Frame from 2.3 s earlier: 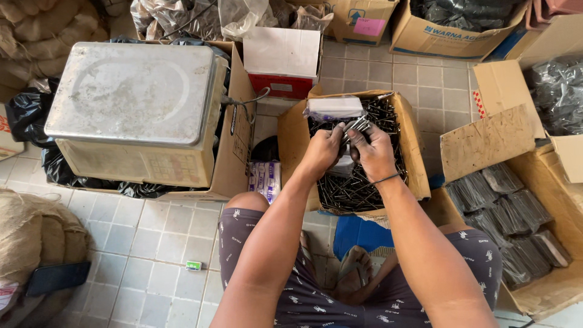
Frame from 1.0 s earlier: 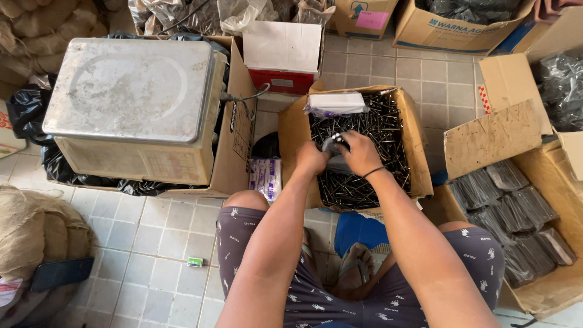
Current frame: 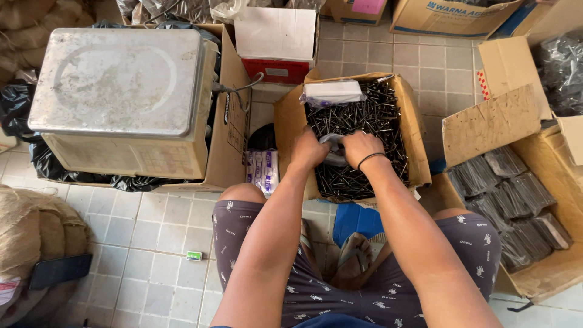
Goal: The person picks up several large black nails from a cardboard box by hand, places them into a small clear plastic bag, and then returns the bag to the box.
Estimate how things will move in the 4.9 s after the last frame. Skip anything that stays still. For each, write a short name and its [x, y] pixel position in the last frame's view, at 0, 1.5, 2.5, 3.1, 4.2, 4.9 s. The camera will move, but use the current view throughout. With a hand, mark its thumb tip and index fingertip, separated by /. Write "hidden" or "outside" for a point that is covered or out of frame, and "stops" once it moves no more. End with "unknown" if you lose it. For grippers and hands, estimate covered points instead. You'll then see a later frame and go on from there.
small clear plastic bag: [333, 151] [337, 145] [339, 139] [342, 148] stops
bunch of black nails: hidden hidden hidden [350, 152] [346, 118] [324, 143]
left hand: [330, 143]/[311, 132] [322, 134]/[309, 133] [324, 133]/[318, 134] [334, 113]/[330, 111] [351, 116]/[358, 118] [328, 125]/[331, 128]
right hand: [349, 147]/[345, 152] [325, 184]/[320, 164] [331, 166]/[325, 158] [347, 159]/[344, 155] [333, 164]/[352, 97] [315, 174]/[310, 113]

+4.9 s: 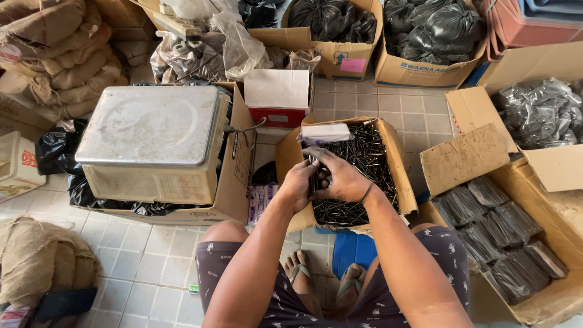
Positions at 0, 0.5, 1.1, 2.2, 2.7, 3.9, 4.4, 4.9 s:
bunch of black nails: [315, 175] [329, 155] [329, 159] hidden hidden hidden hidden hidden
left hand: [318, 161]/[321, 163] [318, 137]/[321, 139] [308, 133]/[318, 132] [319, 177]/[314, 175] [323, 180]/[318, 178] [319, 174]/[307, 171] [315, 174]/[307, 172] [316, 164]/[302, 168]
right hand: [307, 201]/[302, 150] [338, 151]/[337, 147] [321, 160]/[324, 159] [331, 181]/[329, 182] [343, 182]/[343, 187] [337, 209]/[329, 201] [333, 212]/[334, 210] [349, 203]/[352, 205]

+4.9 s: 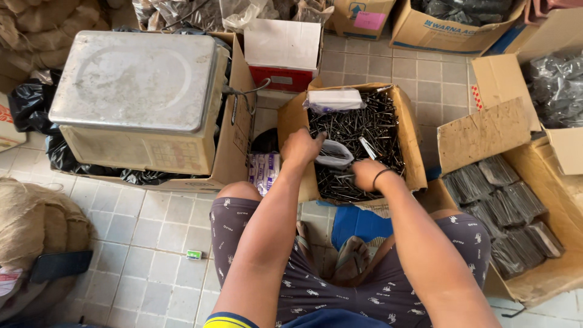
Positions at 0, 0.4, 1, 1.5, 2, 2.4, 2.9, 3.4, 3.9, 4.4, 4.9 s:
bunch of black nails: [352, 172] [361, 144] [365, 127] [366, 123] [402, 117] [353, 125] [338, 133] [342, 135] [341, 134] [336, 130] [335, 139]
left hand: [325, 135]/[308, 138] [336, 108]/[334, 117] [363, 139]/[358, 146] [356, 144]/[358, 144] [346, 132]/[347, 136] [344, 133]/[345, 128] [333, 100]/[333, 103] [335, 118]/[331, 125] [341, 120]/[332, 139] [326, 117]/[327, 120] [331, 121]/[323, 136]
right hand: [356, 178]/[358, 179] [358, 142]/[359, 150] [365, 120]/[360, 125] [372, 116]/[367, 124] [413, 105]/[400, 113] [342, 118]/[345, 124] [332, 132]/[328, 130] [335, 142]/[337, 135] [337, 136]/[342, 134] [341, 131]/[336, 128] [334, 147]/[332, 145]

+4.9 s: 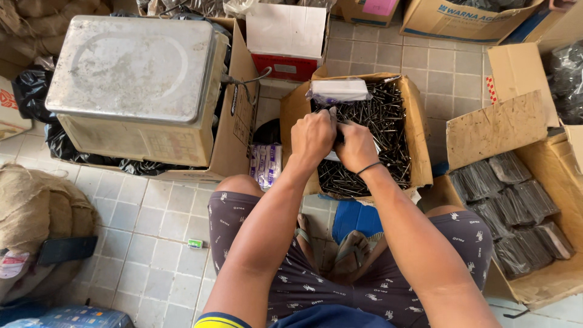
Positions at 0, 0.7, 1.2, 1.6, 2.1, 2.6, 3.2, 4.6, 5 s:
small clear plastic bag: [332, 155] [328, 153] [333, 148] [334, 140] [339, 129] [348, 154] [337, 153] [336, 144] [338, 147]
left hand: [334, 112]/[325, 127] [321, 153]/[313, 147] [326, 145]/[322, 139] [333, 143]/[324, 137] [332, 144]/[326, 139] [339, 140]/[325, 133] [340, 158]/[330, 154] [332, 147]/[325, 146] [334, 133]/[323, 136]
right hand: [336, 138]/[334, 137] [327, 143]/[333, 140] [344, 148]/[344, 149] [353, 139]/[350, 148] [358, 128]/[348, 126] [349, 138]/[349, 133] [353, 147]/[355, 143] [360, 152]/[364, 152] [380, 152]/[379, 144]

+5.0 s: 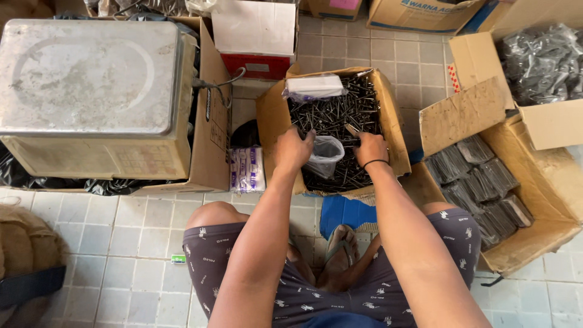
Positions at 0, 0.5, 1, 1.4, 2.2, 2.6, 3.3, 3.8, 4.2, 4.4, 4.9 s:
small clear plastic bag: [324, 156] [329, 182] [329, 182] [329, 182] [329, 182] [329, 182] [329, 182] [329, 182] [329, 182] [329, 182] [320, 170]
bunch of black nails: hidden [370, 136] [363, 134] [355, 132] [328, 131] [338, 124] [329, 130] [336, 133] [338, 132] [341, 129] [327, 137]
left hand: [312, 134]/[301, 138] [356, 129]/[346, 113] [367, 146]/[363, 153] [359, 137]/[359, 146] [320, 107]/[323, 110] [325, 103]/[322, 99] [321, 100]/[312, 93] [331, 114]/[325, 113] [327, 116]/[335, 124] [332, 117]/[332, 131] [311, 152]/[304, 151]
right hand: [357, 147]/[355, 140] [372, 143]/[373, 135] [359, 138]/[360, 127] [362, 117]/[359, 99] [372, 120]/[342, 124] [348, 119]/[331, 125] [328, 137]/[336, 149] [336, 142]/[334, 139] [325, 137]/[331, 130] [327, 133]/[330, 130] [317, 138]/[321, 134]

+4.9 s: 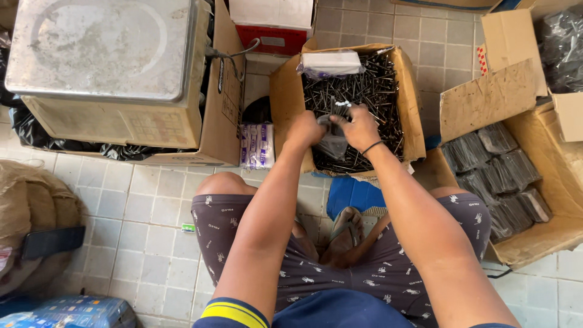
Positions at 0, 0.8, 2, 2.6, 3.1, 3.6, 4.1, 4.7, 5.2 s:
bunch of black nails: hidden hidden hidden hidden [368, 141] [364, 126] [347, 117] [351, 110] [352, 105]
left hand: [323, 130]/[317, 129] [332, 129]/[323, 126] [326, 130]/[322, 121] [325, 131]/[319, 122] [324, 128]/[318, 120] [331, 114]/[324, 105] [341, 90]/[346, 92] [343, 94]/[338, 123] [333, 91]/[330, 116]
right hand: [331, 115]/[335, 111] [338, 144]/[337, 143] [366, 152]/[369, 153] [365, 153]/[363, 152] [366, 143]/[367, 142] [363, 128]/[362, 127] [347, 123]/[345, 131] [350, 108]/[348, 105] [352, 106]/[366, 86]

